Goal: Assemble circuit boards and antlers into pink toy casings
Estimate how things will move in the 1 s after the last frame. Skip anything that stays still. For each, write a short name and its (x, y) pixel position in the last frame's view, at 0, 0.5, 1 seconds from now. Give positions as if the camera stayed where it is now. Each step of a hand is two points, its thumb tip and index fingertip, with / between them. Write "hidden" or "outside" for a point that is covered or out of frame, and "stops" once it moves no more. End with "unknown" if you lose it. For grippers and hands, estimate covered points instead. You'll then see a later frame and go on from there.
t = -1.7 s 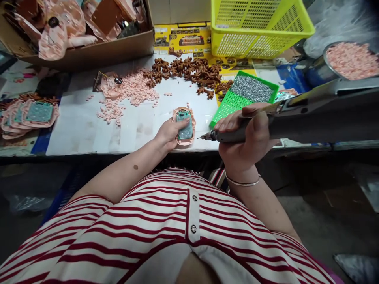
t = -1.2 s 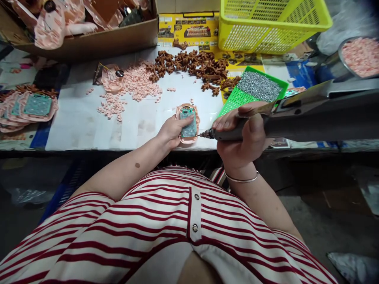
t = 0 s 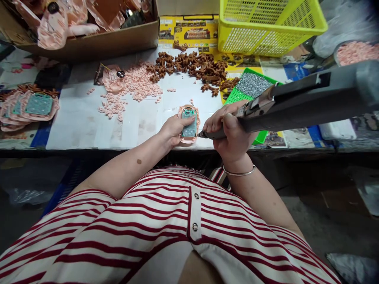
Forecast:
grey electric screwdriver: (284, 106) outside (341, 116)
pink toy casing with fitted circuit board: (188, 124) (185, 124) (178, 122)
left hand: (198, 118)/(196, 117) (195, 118)/(192, 115) (186, 120)/(187, 116)
right hand: (222, 115)/(222, 119) (335, 114)/(298, 111) (338, 159)/(320, 129)

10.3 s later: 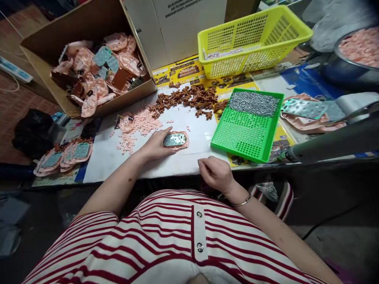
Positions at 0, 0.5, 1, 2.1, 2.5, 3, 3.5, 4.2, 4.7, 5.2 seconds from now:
pink toy casing with fitted circuit board: (176, 140) (175, 139) (174, 147) (174, 156) (162, 152) (160, 135) (162, 129) (162, 130) (167, 138) (168, 139)
brown plastic antlers: hidden hidden hidden hidden hidden hidden hidden (169, 133) (172, 123) (173, 124)
left hand: (176, 150)/(172, 127) (178, 152)/(162, 127) (173, 160)/(162, 136) (169, 161)/(175, 154) (156, 157)/(162, 151) (154, 138)/(160, 128) (156, 131)/(162, 122) (158, 131)/(163, 122) (163, 140)/(172, 131) (164, 142)/(174, 134)
right hand: (199, 162)/(197, 166) (177, 153)/(180, 145) (176, 150)/(176, 152) (177, 151)/(177, 148) (176, 155)/(180, 151) (187, 127)/(190, 122) (198, 115)/(196, 117) (167, 131)/(173, 130) (175, 121)/(180, 117) (175, 125)/(180, 120)

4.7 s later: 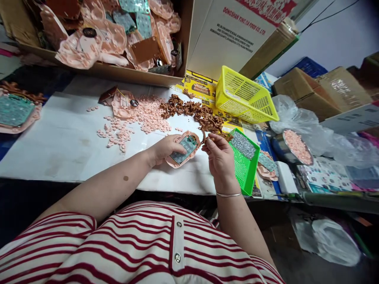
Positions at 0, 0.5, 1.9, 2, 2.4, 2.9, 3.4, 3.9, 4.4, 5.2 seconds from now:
pink toy casing with fitted circuit board: (184, 149) (185, 151) (187, 157) (188, 155) (180, 145) (14, 124) (11, 120) stops
brown plastic antlers: (203, 139) (202, 140) (201, 144) (201, 141) (189, 129) (21, 99) (27, 100) (33, 101) stops
pink toy casing shell: (124, 105) (124, 105) (124, 105) (124, 105) (124, 105) (124, 105) (124, 105) (125, 107) (125, 101) (180, 138)
left hand: (188, 154)/(195, 146) (188, 156)/(196, 149) (190, 164)/(196, 158) (190, 162)/(197, 156) (184, 148)/(184, 142) (34, 126)/(18, 111) (89, 78)/(51, 37) (136, 119)/(117, 103) (130, 113)/(109, 88) (177, 156)/(179, 106)
right hand: (208, 139)/(210, 136) (205, 143)/(206, 138) (207, 137)/(202, 134) (211, 138)/(205, 135) (206, 146)/(204, 143) (177, 165)/(176, 164) (178, 163)/(176, 163) (179, 162)/(176, 162) (180, 163)/(176, 162) (200, 130)/(189, 130)

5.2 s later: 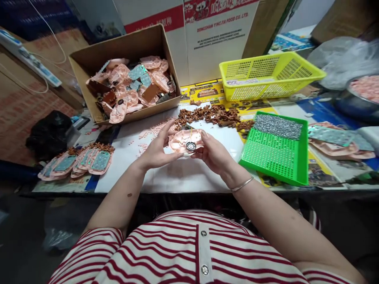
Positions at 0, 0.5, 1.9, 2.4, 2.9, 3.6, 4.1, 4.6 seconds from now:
pink toy casing shell: (185, 142) (189, 140) (191, 164) (193, 166) (200, 176) (201, 177) (203, 176) (199, 172)
green and brown circuit board with wired speaker: hidden (203, 138) (204, 185) (205, 183) (220, 188) (217, 185) (217, 190) (216, 184)
left hand: (184, 156)/(175, 119) (195, 154)/(186, 119) (189, 143)/(206, 150) (193, 146)/(201, 148) (201, 156)/(211, 158) (204, 156)/(211, 158) (204, 157)/(213, 157) (206, 157)/(205, 154)
right hand: (199, 130)/(192, 133) (206, 135)/(193, 143) (210, 161)/(212, 152) (215, 163)/(213, 155) (215, 163)/(213, 158) (215, 166)/(210, 162) (212, 164)/(208, 158) (214, 166)/(210, 146)

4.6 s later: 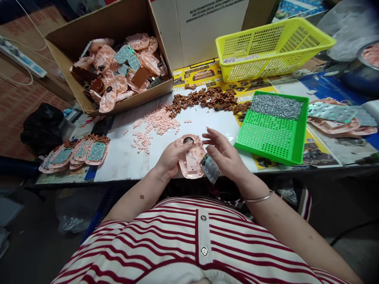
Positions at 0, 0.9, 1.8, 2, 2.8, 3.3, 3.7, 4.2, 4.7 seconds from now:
pink toy casing shell: (191, 157) (189, 167) (193, 167) (195, 167) (196, 167) (195, 166) (195, 165) stops
green and brown circuit board with wired speaker: (210, 168) (202, 140) (203, 135) (201, 141) (203, 139) (200, 137) (195, 138) (186, 138) (197, 135)
left hand: (196, 141)/(196, 139) (192, 147)/(199, 151) (200, 156)/(201, 154) (199, 158)/(202, 155) (201, 156)/(203, 154) (199, 158)/(202, 152) (198, 159)/(200, 151) (199, 155)/(197, 154) (196, 155)/(198, 152)
right hand: (205, 150)/(202, 131) (205, 132)/(206, 139) (203, 129)/(206, 130) (203, 130)/(202, 125) (198, 137)/(204, 136) (195, 138)/(198, 134) (195, 140)/(195, 136) (187, 139)/(185, 138) (198, 143)/(194, 128)

